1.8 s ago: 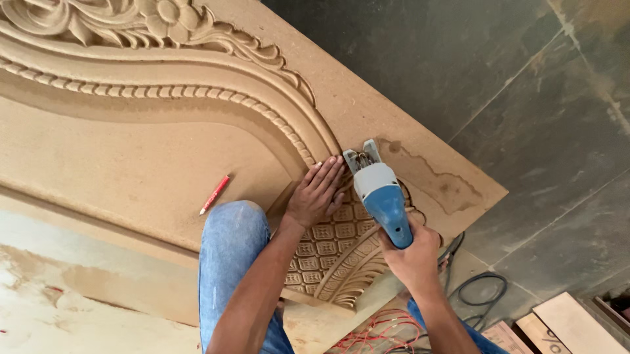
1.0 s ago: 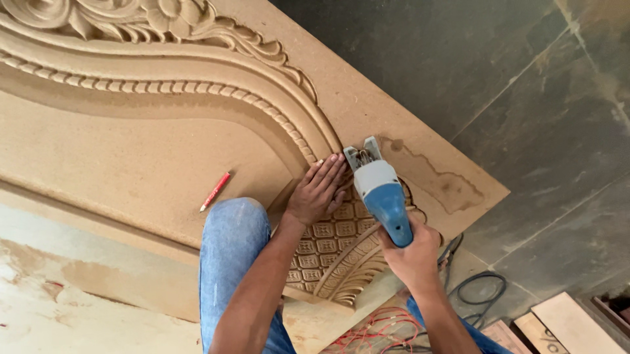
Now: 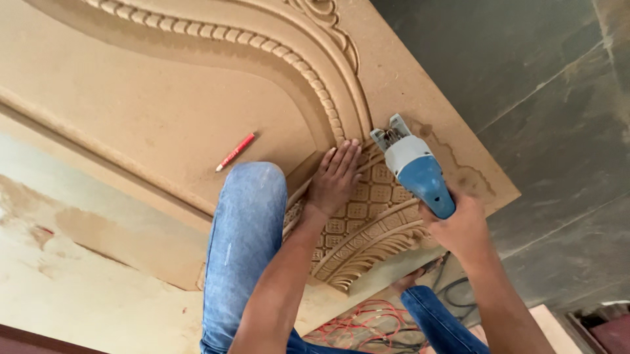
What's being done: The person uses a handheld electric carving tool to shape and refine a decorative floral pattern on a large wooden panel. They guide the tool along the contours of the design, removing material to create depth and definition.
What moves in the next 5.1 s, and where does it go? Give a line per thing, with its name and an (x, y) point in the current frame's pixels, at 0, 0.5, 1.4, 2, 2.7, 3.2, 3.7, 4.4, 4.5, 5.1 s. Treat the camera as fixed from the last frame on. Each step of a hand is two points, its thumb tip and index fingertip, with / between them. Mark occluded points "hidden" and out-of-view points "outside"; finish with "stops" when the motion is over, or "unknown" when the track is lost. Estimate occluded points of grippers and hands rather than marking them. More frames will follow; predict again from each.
blue and grey electric jigsaw: (416, 168) (423, 164) (429, 159) (431, 151) (438, 142) (444, 141) (456, 135) (452, 122) stops
left hand: (360, 173)/(357, 145) (361, 172)/(361, 146) (365, 170)/(364, 142) (366, 169)/(365, 141) (359, 166)/(365, 137) (373, 166)/(359, 139) (378, 165)/(364, 138) stops
right hand: (424, 204)/(429, 194) (437, 199)/(445, 187) (446, 189)/(454, 180) (452, 179)/(462, 168) (470, 168)/(467, 144) (476, 164)/(476, 145) (485, 154)/(485, 137) (483, 142)/(475, 126) (485, 139)/(479, 125) (478, 142)/(465, 124)

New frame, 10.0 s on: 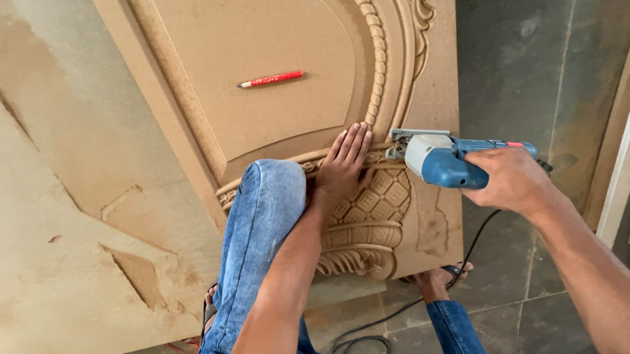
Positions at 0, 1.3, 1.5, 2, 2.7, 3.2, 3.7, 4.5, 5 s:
blue and grey electric jigsaw: (448, 161) (445, 159) (444, 159) (448, 160) (453, 157) (449, 156) (444, 158) (443, 157) (456, 150)
right hand: (463, 186)/(466, 169) (460, 189)/(465, 172) (456, 189)/(461, 170) (467, 191)/(461, 166) (480, 185)/(469, 157) (466, 178)/(461, 161) (460, 184)/(457, 163) (463, 186)/(455, 158) (479, 177)/(474, 160)

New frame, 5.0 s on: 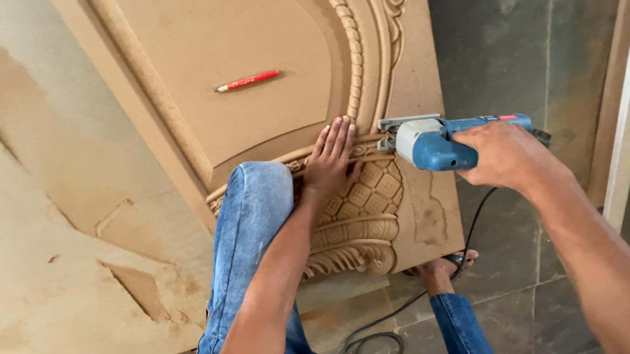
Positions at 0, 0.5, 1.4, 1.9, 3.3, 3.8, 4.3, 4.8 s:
blue and grey electric jigsaw: (440, 143) (444, 150) (490, 169) (490, 169) (490, 169) (472, 171) (453, 174) (454, 170)
left hand: (363, 159)/(350, 124) (358, 161)/(346, 126) (351, 125)/(349, 94) (367, 122)/(360, 87) (356, 118)/(349, 85) (375, 145)/(370, 115) (380, 152)/(369, 117) (390, 161)/(370, 119)
right hand: (466, 168)/(460, 152) (458, 170)/(459, 125) (598, 156)/(590, 135) (419, 99)/(400, 117) (502, 112)/(492, 95) (480, 196)/(479, 172) (472, 197)/(474, 179) (474, 199)/(474, 177)

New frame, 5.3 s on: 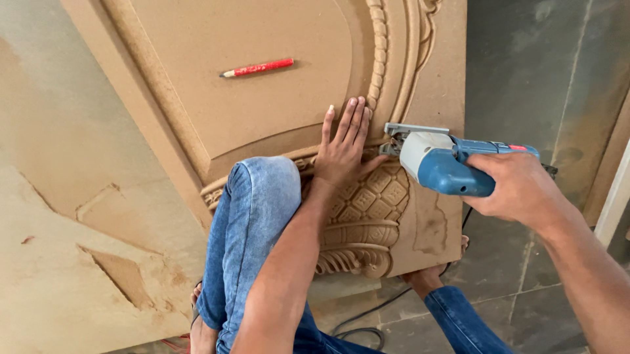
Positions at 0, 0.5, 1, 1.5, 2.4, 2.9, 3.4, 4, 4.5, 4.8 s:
blue and grey electric jigsaw: (445, 163) (440, 164) (440, 167) (438, 174) (422, 171) (417, 175) (409, 186) stops
left hand: (386, 158)/(364, 105) (385, 156)/(363, 107) (382, 153)/(361, 107) (373, 148)/(352, 108) (362, 140)/(341, 104) (351, 134)/(344, 101) stops
right hand: (462, 195)/(469, 173) (462, 197)/(463, 178) (454, 200)/(461, 186) (434, 216)/(446, 191) (418, 209)/(431, 186) (402, 208)/(411, 195) (390, 223)/(401, 213) (386, 224)/(399, 213) (394, 222)/(407, 210) (393, 220)/(406, 210)

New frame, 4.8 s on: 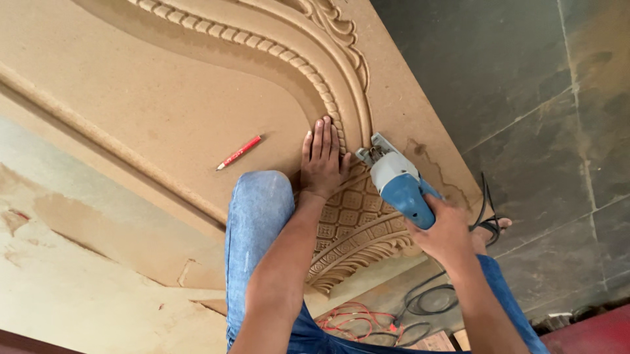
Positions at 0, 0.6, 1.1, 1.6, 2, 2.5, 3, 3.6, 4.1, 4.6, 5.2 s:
blue and grey electric jigsaw: (400, 184) (397, 186) (393, 185) (389, 187) (389, 184) (391, 190) (390, 186) (389, 182) (387, 181) (389, 188) (391, 180)
left hand: (348, 152)/(332, 124) (348, 152)/(331, 125) (347, 151)/(331, 124) (347, 152)/(330, 125) (347, 152)/(330, 125) (341, 138)/(325, 112) stops
right hand: (408, 217)/(419, 204) (400, 221)/(411, 206) (395, 222)/(402, 217) (384, 214)/(394, 215) (381, 212)/(391, 210) (383, 217)/(391, 216) (380, 213)/(394, 215) (381, 210)/(392, 212) (379, 209)/(389, 206) (381, 216)/(390, 214) (383, 209)/(392, 209)

